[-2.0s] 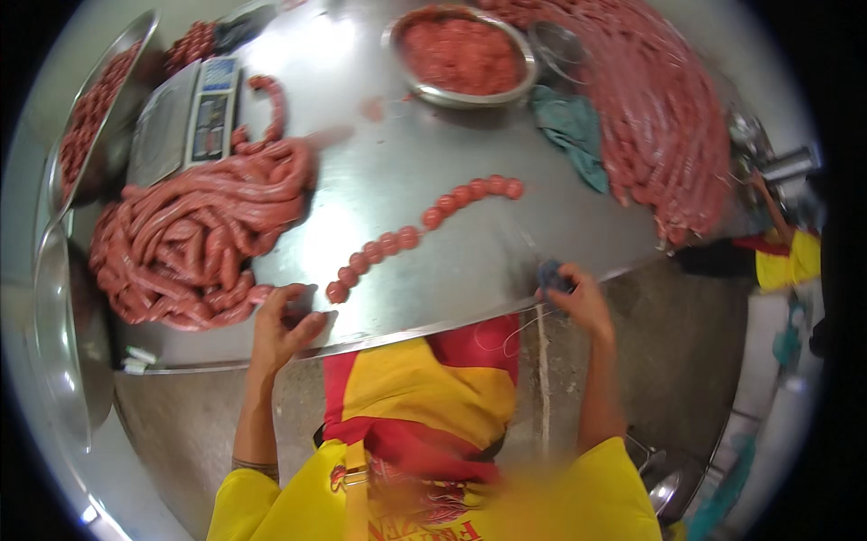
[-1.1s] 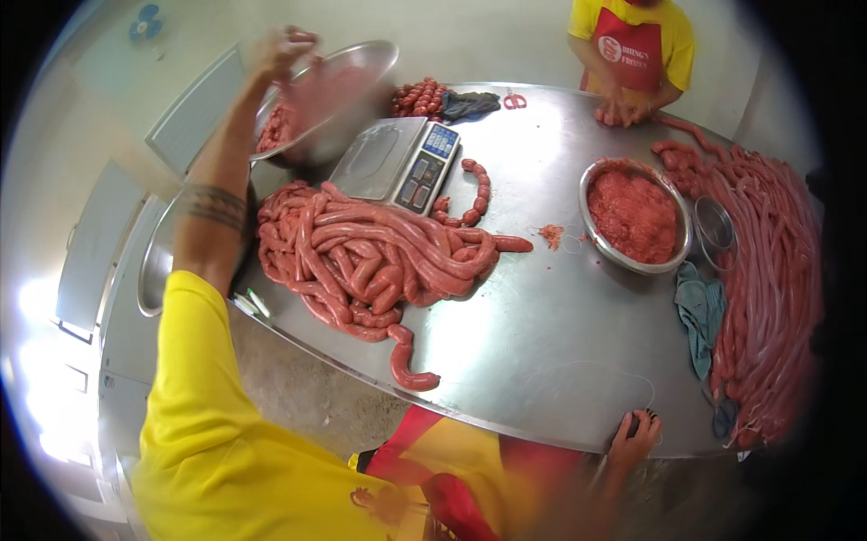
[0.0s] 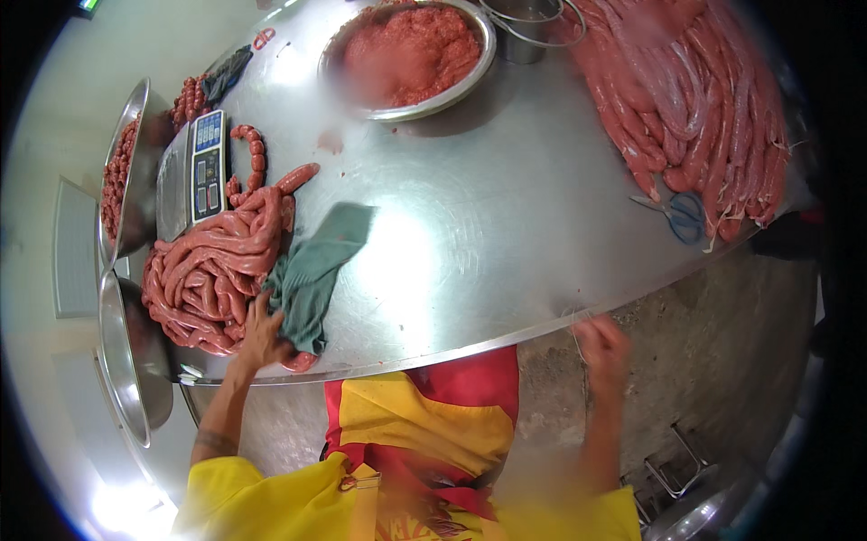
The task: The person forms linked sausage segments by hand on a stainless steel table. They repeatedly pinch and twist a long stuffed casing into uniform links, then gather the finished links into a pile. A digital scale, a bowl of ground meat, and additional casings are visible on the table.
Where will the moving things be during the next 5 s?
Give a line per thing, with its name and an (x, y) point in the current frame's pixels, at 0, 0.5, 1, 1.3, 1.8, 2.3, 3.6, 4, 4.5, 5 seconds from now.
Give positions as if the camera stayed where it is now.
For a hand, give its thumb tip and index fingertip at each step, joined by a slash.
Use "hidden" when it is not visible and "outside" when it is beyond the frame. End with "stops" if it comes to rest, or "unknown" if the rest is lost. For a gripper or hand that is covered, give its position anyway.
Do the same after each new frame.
teal cloth: (314, 275) (525, 196) (556, 94) stops
long stuffed sausage casing: (295, 361) (295, 361) (295, 361) (295, 361) (272, 360) (288, 318) (260, 234) (385, 282) (392, 291) (325, 213)
small spool of white string: (578, 322) hidden hidden hidden hidden hidden hidden hidden hidden (525, 285)
left hand: (290, 338)/(289, 304) (541, 258)/(530, 214) (404, 209)/(412, 190) (297, 378)/(287, 343) (365, 349)/(344, 344) (249, 320)/(215, 297) (92, 305)/(87, 304) (305, 266)/(294, 223) (286, 399)/(282, 366) (260, 340)/(247, 313)
right hand: (580, 333)/(577, 334) (600, 391)/(600, 386) (518, 239)/(524, 215) (513, 118)/(530, 112) (360, 376)/(354, 346) (346, 314)/(340, 290) (432, 64)/(429, 99) (419, 284)/(419, 250) (542, 245)/(551, 229) (524, 286)/(528, 280)

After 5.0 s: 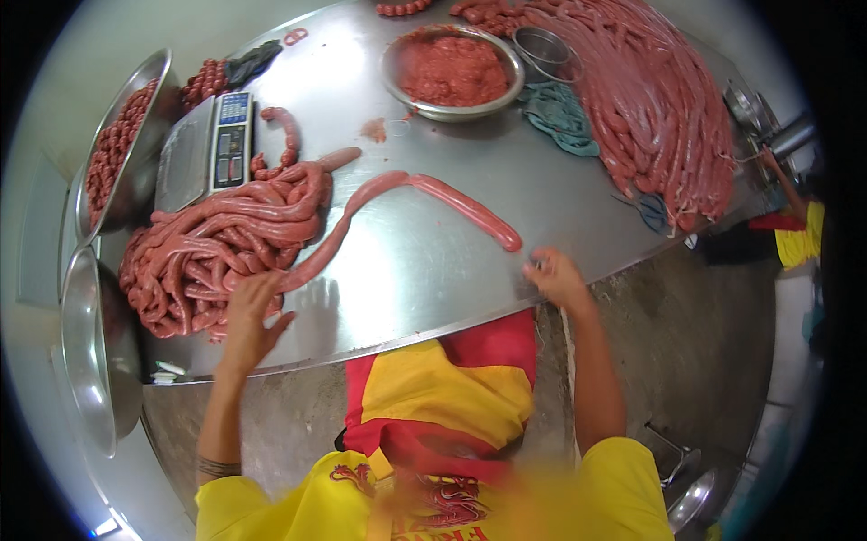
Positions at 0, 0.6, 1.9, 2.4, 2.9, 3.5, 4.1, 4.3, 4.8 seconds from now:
long stuffed sausage casing: (379, 184) (398, 183) (399, 183) (374, 194) (388, 194) (381, 269) (368, 295) (376, 317) (444, 277)
small spool of white string: (534, 264) (497, 345) (475, 326) (488, 281) (498, 239) hidden hidden hidden hidden
left hand: (287, 312)/(282, 276) (467, 274)/(468, 275) (448, 278)/(441, 272) (475, 286)/(468, 284) (339, 312)/(327, 311) (449, 302)/(429, 246) (448, 242)/(451, 217) (458, 253)/(462, 243) (450, 285)/(449, 278)
right hand: (535, 263)/(535, 260) (495, 338)/(486, 328) (473, 320)/(466, 311) (570, 312)/(570, 315) (474, 261)/(492, 242) (508, 238)/(512, 237) (418, 233)/(430, 229) (433, 253)/(445, 252) (489, 261)/(503, 257)

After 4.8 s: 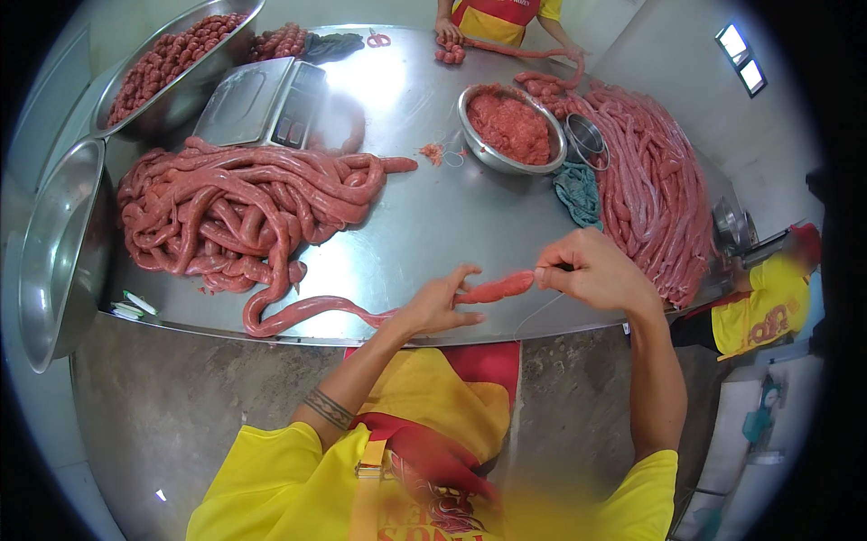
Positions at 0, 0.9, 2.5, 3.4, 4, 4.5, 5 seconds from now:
long stuffed sausage casing: (467, 293) (398, 312) (424, 278) (429, 268) (410, 280) (491, 260) (477, 260)
left hand: (468, 302)/(466, 297) (351, 335)/(358, 316) (493, 287)/(505, 257) (501, 252)/(511, 242) (487, 251)/(487, 233) (481, 269)/(493, 269) (475, 262)/(480, 237)
right hand: (541, 276)/(547, 278) (414, 313)/(415, 285) (542, 275)/(560, 256) (572, 488)/(576, 477) (469, 294)/(490, 252) (546, 477)/(544, 476) (503, 278)/(509, 266)

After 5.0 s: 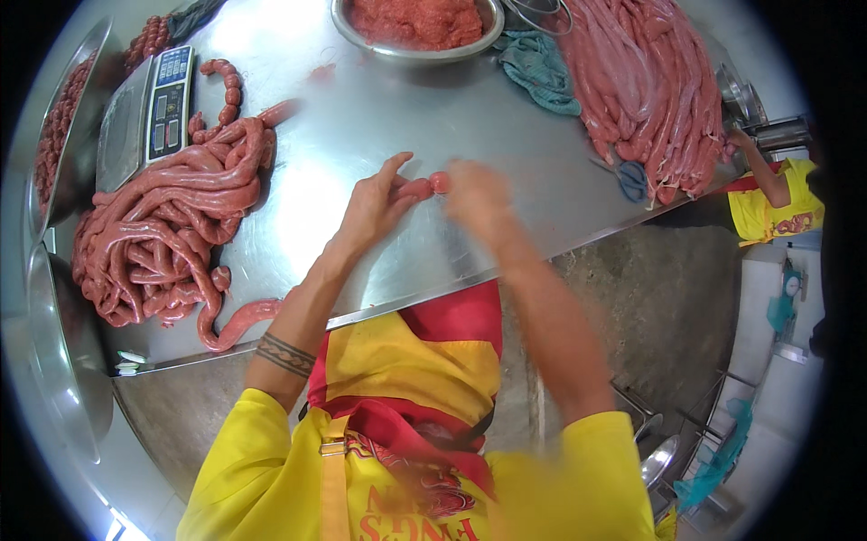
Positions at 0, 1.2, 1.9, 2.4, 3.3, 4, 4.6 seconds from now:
long stuffed sausage casing: (413, 191) (416, 173) (400, 180) (394, 186) (375, 205) (383, 202) (370, 218)
small spool of white string: hidden hidden (606, 227) (482, 238) hidden (615, 319) (528, 351)
left hand: (412, 194)/(410, 161) (404, 187)/(420, 178) (400, 188)/(400, 149) (400, 183)/(391, 180) (381, 205)/(371, 176) (377, 228)/(397, 199) (376, 218)/(371, 209)
right hand: (459, 198)/(465, 180) (545, 395)/(545, 396) (609, 208)/(611, 197) (448, 299)/(459, 248) (415, 210)/(413, 184) (616, 328)/(622, 312) (523, 365)/(527, 329)

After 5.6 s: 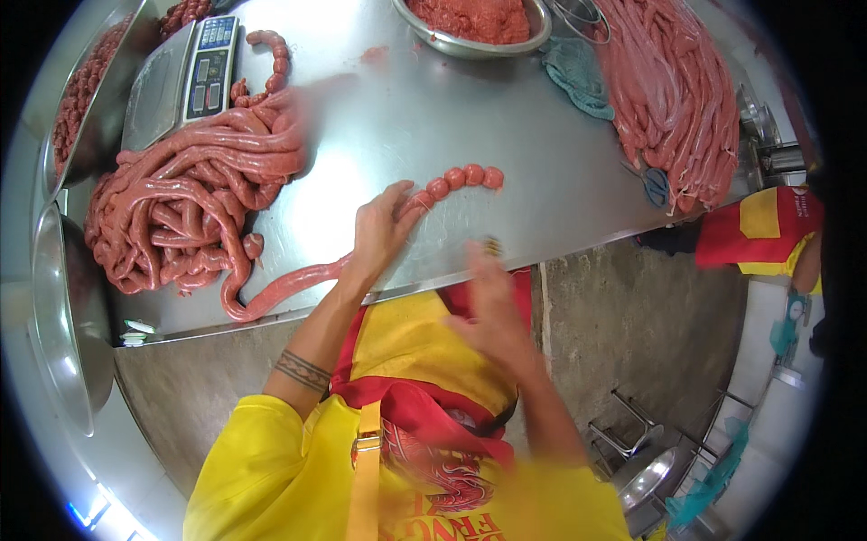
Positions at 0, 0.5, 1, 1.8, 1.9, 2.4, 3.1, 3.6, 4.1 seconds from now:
long stuffed sausage casing: (409, 208) (429, 206) (437, 188) (411, 207) (427, 200) (402, 226) (426, 222) (427, 227) (421, 213)
small spool of white string: (492, 249) (590, 390) (584, 413) (565, 366) (596, 425) (587, 433) (574, 443) hidden hidden
left hand: (419, 208)/(408, 185) (420, 223)/(444, 214) (422, 214)/(440, 199) (415, 211)/(409, 197) (420, 215)/(424, 201) (405, 235)/(398, 190) (417, 243)/(431, 234) (420, 241)/(413, 241) (414, 230)/(412, 227)
right hand: (464, 312)/(478, 257) (587, 389)/(582, 384) (587, 395)/(590, 389) (556, 377)/(556, 349) (601, 420)/(591, 413) (566, 202)/(571, 186) (575, 442)/(571, 438) (491, 219)/(492, 179) (591, 438)/(583, 431)

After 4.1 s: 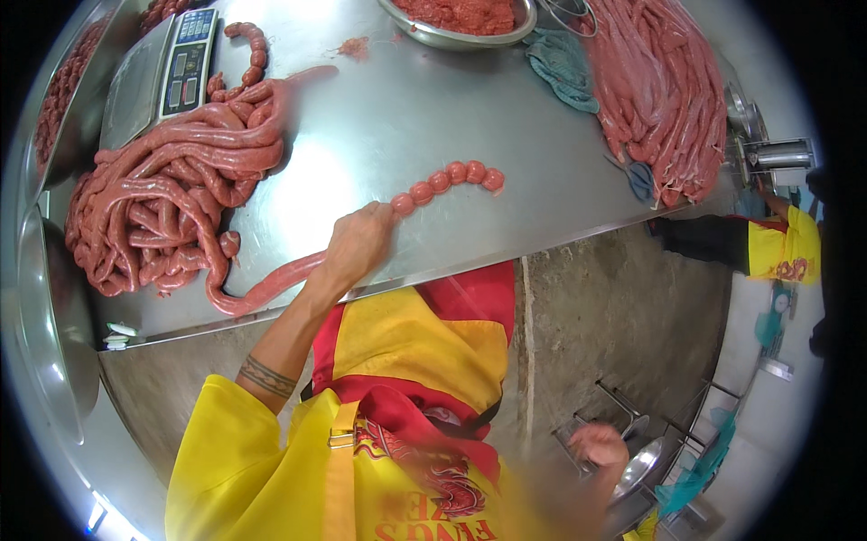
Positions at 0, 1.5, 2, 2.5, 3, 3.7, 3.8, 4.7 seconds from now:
long stuffed sausage casing: (400, 207) (413, 231) (412, 227) (412, 224) (407, 220) (403, 217) (410, 226) (399, 216)
small spool of white string: hidden (634, 271) (621, 270) (607, 269) (599, 314) (580, 384) (584, 389) (590, 395)
left hand: (393, 224)/(390, 221) (402, 244)/(402, 222) (414, 233)/(405, 209) (428, 232)/(408, 211) (420, 223)/(400, 203) (418, 230)/(421, 216) (423, 231)/(423, 213) (416, 215)/(413, 208)
right hand: (577, 432)/(569, 424) (632, 289)/(638, 274) (506, 384)/(509, 339) (604, 292)/(611, 274) (537, 362)/(543, 325) (584, 377)/(582, 378) (594, 370)/(597, 361) (598, 391)/(591, 391)

